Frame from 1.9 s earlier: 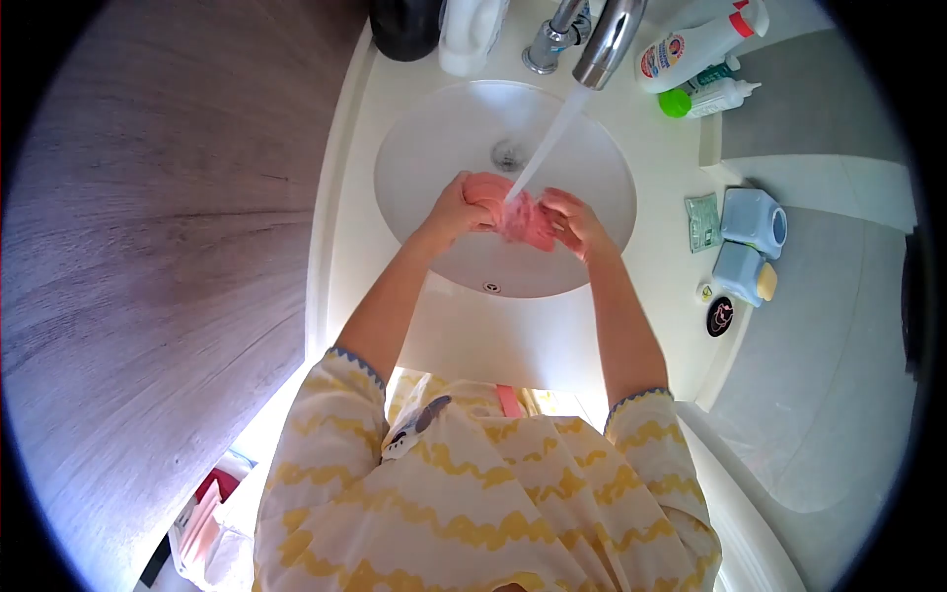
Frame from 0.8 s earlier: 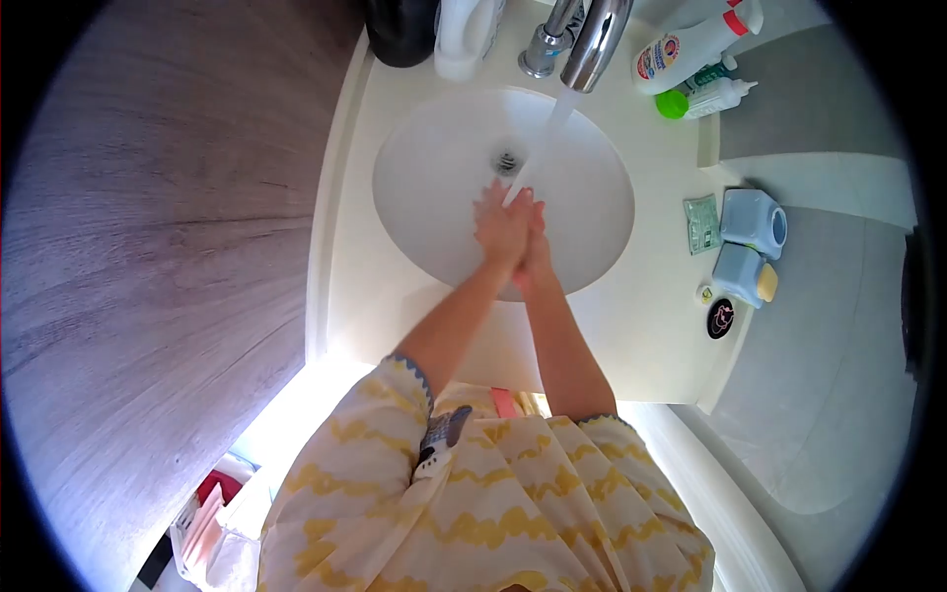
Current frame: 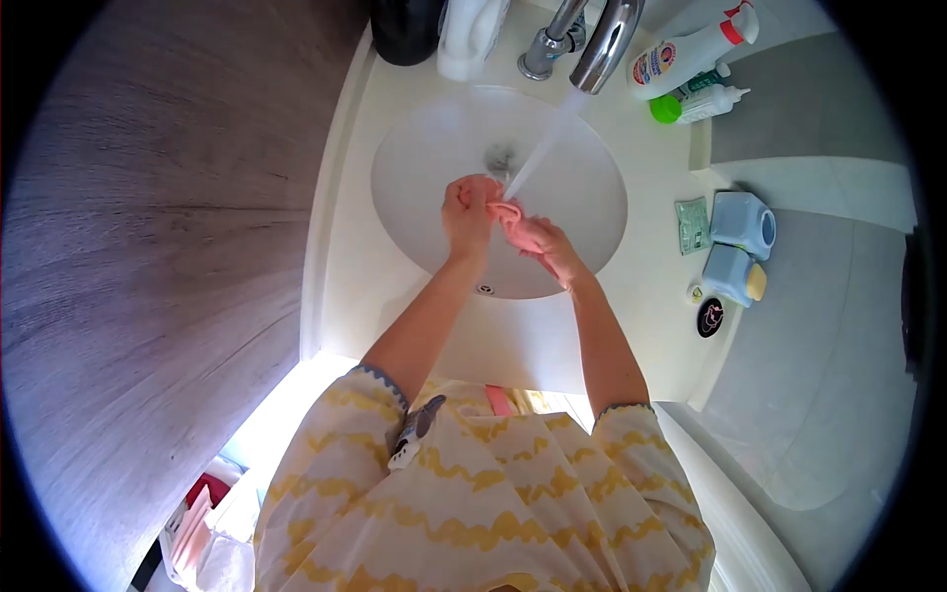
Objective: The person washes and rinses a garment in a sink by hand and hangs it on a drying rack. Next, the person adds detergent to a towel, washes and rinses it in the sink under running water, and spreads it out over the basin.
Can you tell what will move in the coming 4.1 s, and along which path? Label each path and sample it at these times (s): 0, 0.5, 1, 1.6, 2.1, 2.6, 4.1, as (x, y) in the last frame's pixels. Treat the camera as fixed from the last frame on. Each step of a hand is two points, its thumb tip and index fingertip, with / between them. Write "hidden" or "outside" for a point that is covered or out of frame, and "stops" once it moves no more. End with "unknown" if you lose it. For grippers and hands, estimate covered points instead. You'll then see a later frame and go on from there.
coral pink towel: (506, 216) (564, 222) (560, 230) (557, 243) (481, 234) (508, 221) (493, 206)
left hand: (479, 182)/(481, 180) (535, 236)/(558, 200) (545, 235)/(549, 224) (547, 262)/(543, 256) (484, 208)/(491, 224) (489, 195)/(509, 205) (465, 215)/(485, 219)
right hand: (529, 219)/(517, 219) (551, 245)/(554, 239) (566, 235)/(568, 228) (559, 243)/(558, 225) (491, 199)/(469, 202) (538, 186)/(521, 184) (510, 182)/(502, 182)

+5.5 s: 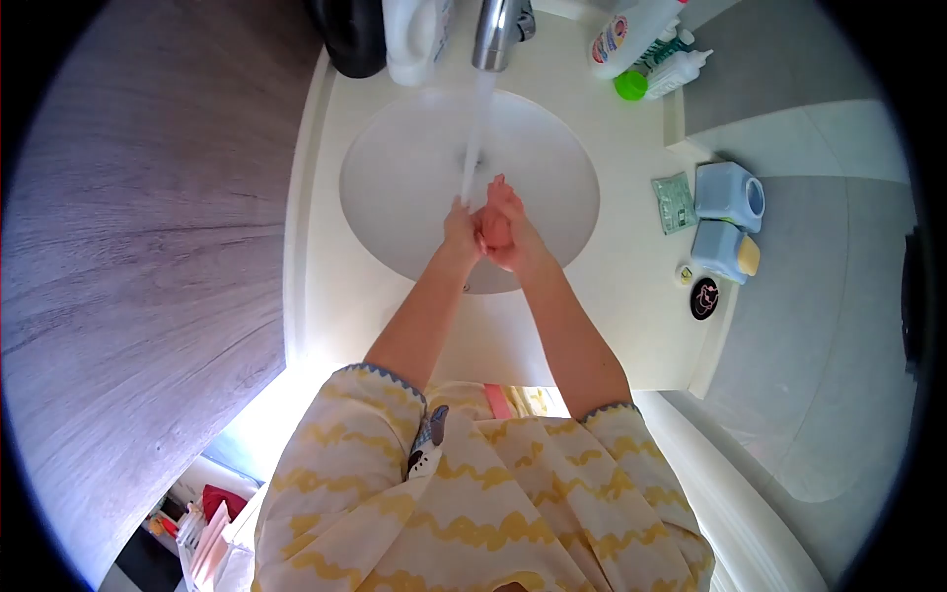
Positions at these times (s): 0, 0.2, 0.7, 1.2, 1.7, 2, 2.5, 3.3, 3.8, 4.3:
coral pink towel: (496, 226) (453, 194) (484, 206) (451, 201) (518, 219) (526, 213) (526, 203) (551, 200) (528, 219) (561, 227)
left hand: (463, 196)/(486, 197) (421, 213)/(443, 196) (465, 178)/(482, 174) (435, 185)/(431, 185) (491, 179)/(522, 180) (541, 167)/(537, 179) (528, 174)/(504, 165) (570, 130)/(570, 170) (531, 167)/(521, 187) (571, 208)/(550, 215)
right hand: (496, 199)/(494, 199) (469, 173)/(458, 176) (496, 187)/(477, 177) (458, 176)/(440, 189) (539, 203)/(503, 197) (528, 207)/(509, 214) (506, 221)/(522, 220) (547, 215)/(530, 214) (504, 231)/(518, 237) (516, 258)/(522, 243)

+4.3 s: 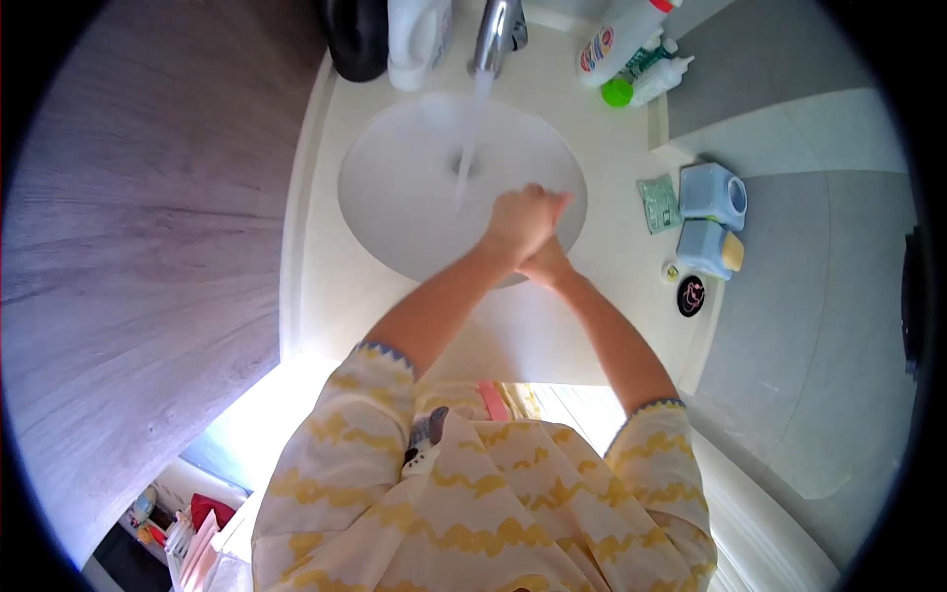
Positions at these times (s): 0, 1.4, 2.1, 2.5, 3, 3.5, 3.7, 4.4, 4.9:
coral pink towel: (550, 225) (407, 253) outside outside outside outside outside outside outside
left hand: (560, 205)/(540, 213) (412, 256)/(411, 243) (406, 313)/(396, 286) (430, 452)/(397, 402) (355, 483)/(328, 447) (274, 533)/(220, 482) (231, 490)/(224, 457) (322, 450)/(329, 420) (318, 380)/(299, 352)
right hand: (508, 255)/(513, 242) (500, 253)/(508, 225) (552, 342)/(546, 271) (649, 338)/(655, 298) (725, 323)/(689, 309) (450, 415)/(451, 394) (360, 493)/(360, 487) (441, 414)/(442, 397) (643, 395)/(650, 369)

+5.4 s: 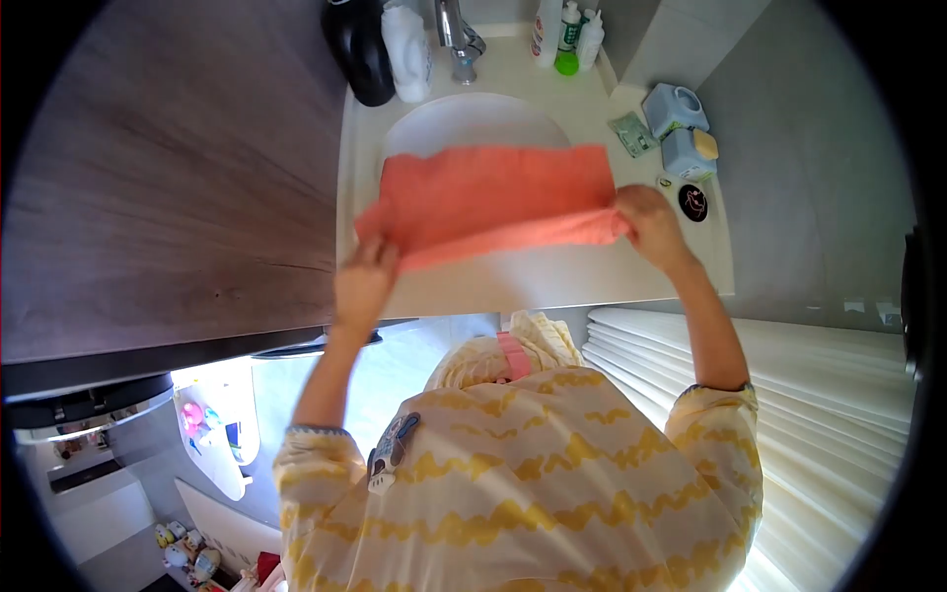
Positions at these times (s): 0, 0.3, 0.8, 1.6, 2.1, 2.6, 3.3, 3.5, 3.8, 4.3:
coral pink towel: (493, 203) (500, 259) (545, 241) (540, 235) (579, 243) (527, 256) stops
left hand: (393, 266)/(393, 251) (436, 299)/(426, 278) (496, 254)/(486, 225) (438, 258)/(441, 234) (514, 290)/(508, 261) (605, 459)/(617, 437) (608, 475)/(615, 456) (608, 476)/(613, 457) (599, 478)/(603, 461) (549, 453)/(549, 438)
right hand: (628, 226)/(617, 210) (598, 273)/(606, 244) (603, 213)/(625, 195) (593, 358)/(607, 343) (514, 573)/(511, 569) (621, 568)/(620, 566) (621, 554)/(619, 554) (615, 555)/(613, 554) (612, 556)/(609, 555) (621, 541)/(618, 541)

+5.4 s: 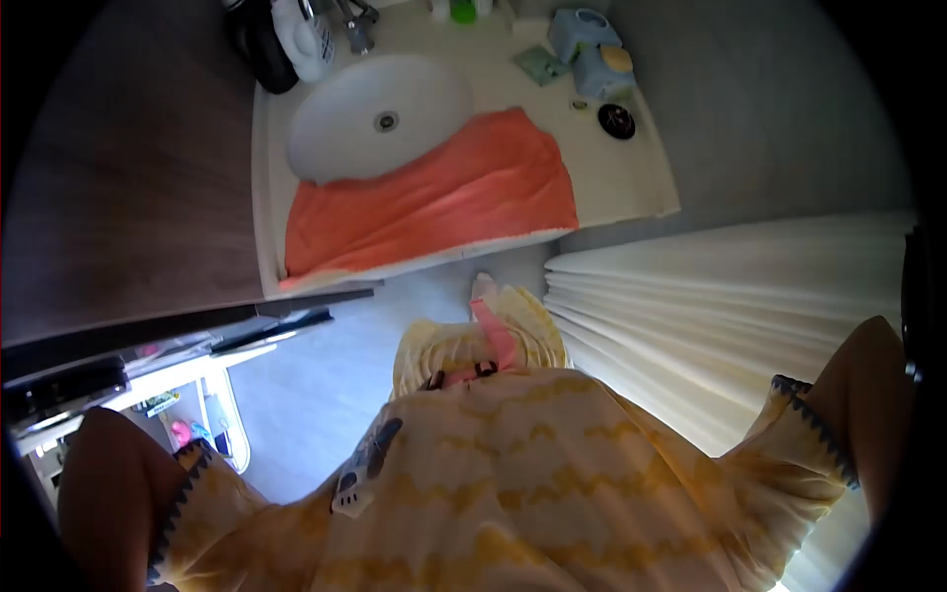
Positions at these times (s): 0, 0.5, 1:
coral pink towel: (436, 204) (436, 204) (404, 194)

